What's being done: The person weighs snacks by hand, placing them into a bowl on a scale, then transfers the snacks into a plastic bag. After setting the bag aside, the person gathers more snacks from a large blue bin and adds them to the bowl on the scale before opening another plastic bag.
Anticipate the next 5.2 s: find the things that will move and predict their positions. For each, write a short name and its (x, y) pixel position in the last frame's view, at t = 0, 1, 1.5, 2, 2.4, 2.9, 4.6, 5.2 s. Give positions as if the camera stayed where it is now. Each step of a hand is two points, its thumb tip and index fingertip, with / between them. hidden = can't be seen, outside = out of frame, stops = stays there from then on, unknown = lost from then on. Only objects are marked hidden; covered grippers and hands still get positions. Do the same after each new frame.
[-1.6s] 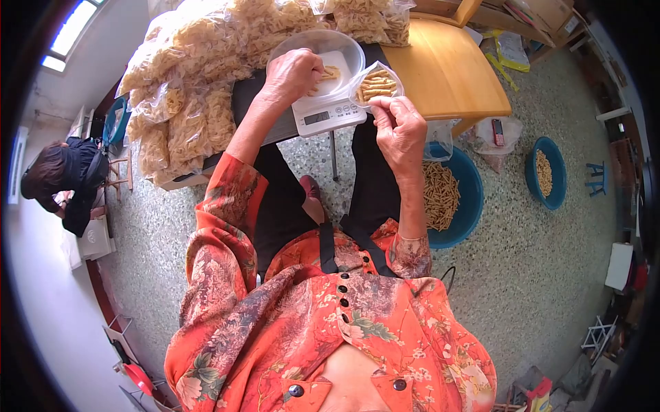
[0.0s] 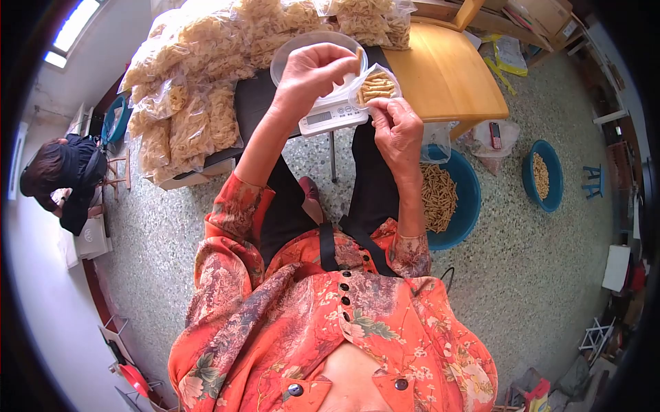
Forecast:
pale yellow snack stick: hidden hidden hidden (332, 39) (355, 59) hidden hidden hidden
left hand: (354, 60)/(354, 60) (306, 80)/(311, 76) (311, 75)/(313, 72) (318, 37)/(329, 38) (345, 52)/(349, 51) (374, 83)/(373, 75) (320, 77)/(321, 74) (326, 50)/(331, 49)

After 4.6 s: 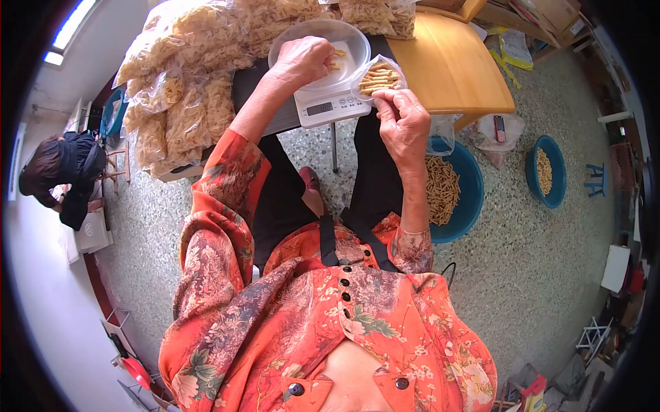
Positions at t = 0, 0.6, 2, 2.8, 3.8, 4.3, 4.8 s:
left hand: (321, 67)/(322, 64) (327, 38)/(332, 38) (316, 67)/(317, 66) (334, 56)/(332, 55) (366, 50)/(362, 44) (324, 64)/(327, 62) (326, 65)/(326, 61)

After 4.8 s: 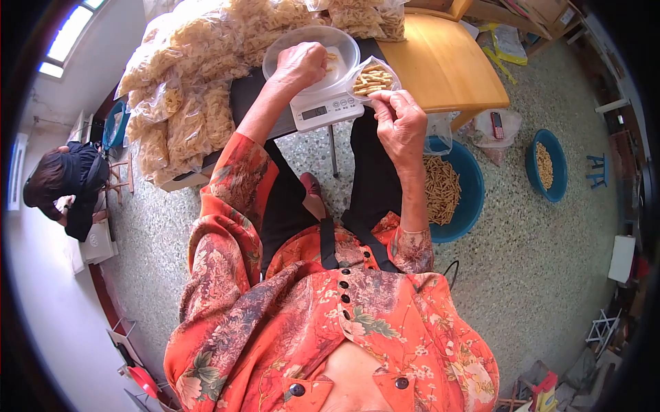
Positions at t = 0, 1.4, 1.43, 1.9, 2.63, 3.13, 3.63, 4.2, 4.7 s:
pale yellow snack stick: hidden hidden hidden hidden (337, 55) (354, 56) hidden hidden hidden
left hand: (319, 70)/(319, 66) (351, 48)/(345, 43) (340, 44)/(337, 39) (315, 66)/(316, 62) (335, 54)/(332, 53) (348, 52)/(350, 49) (368, 60)/(363, 57) (306, 67)/(306, 63) (305, 67)/(307, 66)

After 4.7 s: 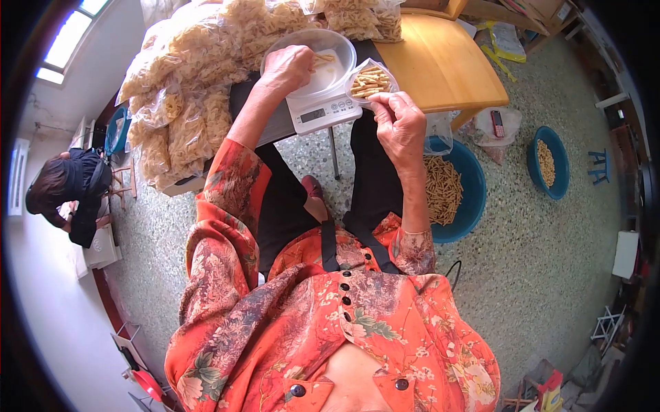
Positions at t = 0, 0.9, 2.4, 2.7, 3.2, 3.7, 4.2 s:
pale yellow snack stick: hidden hidden hidden (328, 57) (320, 43) hidden hidden
left hand: (303, 71)/(304, 69) (338, 49)/(344, 47) (314, 63)/(315, 61) (320, 60)/(319, 56) (311, 43)/(317, 42) (363, 78)/(361, 71) (309, 51)/(309, 48)

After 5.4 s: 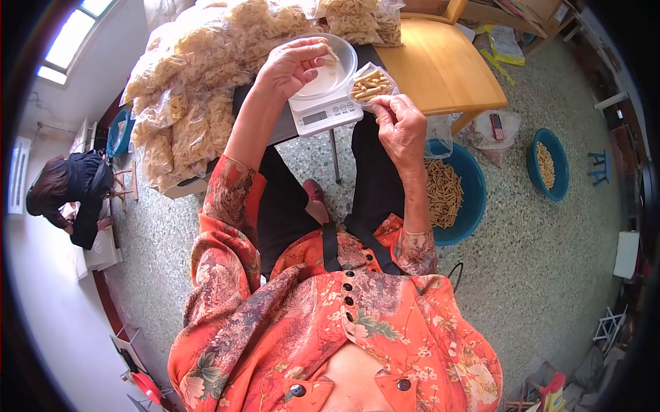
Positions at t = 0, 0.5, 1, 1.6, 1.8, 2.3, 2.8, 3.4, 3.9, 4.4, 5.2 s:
pale yellow snack stick: (332, 53) (355, 65) hidden hidden hidden hidden hidden hidden hidden hidden hidden
left hand: (323, 47)/(326, 43) (347, 57)/(349, 52) (329, 48)/(330, 43) (311, 70)/(309, 60) (311, 69)/(310, 65) (324, 57)/(323, 55) (319, 43)/(322, 43) (329, 48)/(330, 45) (324, 68)/(326, 62) (320, 74)/(320, 72) (321, 75)/(320, 72)

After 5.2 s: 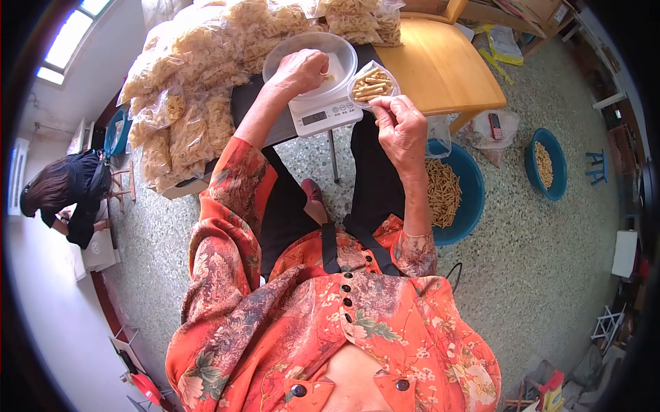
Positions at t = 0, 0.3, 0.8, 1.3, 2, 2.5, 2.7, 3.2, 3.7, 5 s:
pale yellow snack stick: hidden hidden hidden hidden hidden hidden hidden hidden (321, 42) (376, 89)
left hand: (320, 75)/(319, 73) (326, 62)/(325, 61) (345, 52)/(348, 48) (353, 55)/(355, 47) (298, 74)/(298, 66) (326, 79)/(327, 71) (331, 78)/(328, 72) (329, 67)/(332, 66) (314, 40)/(318, 35) (329, 79)/(331, 76)

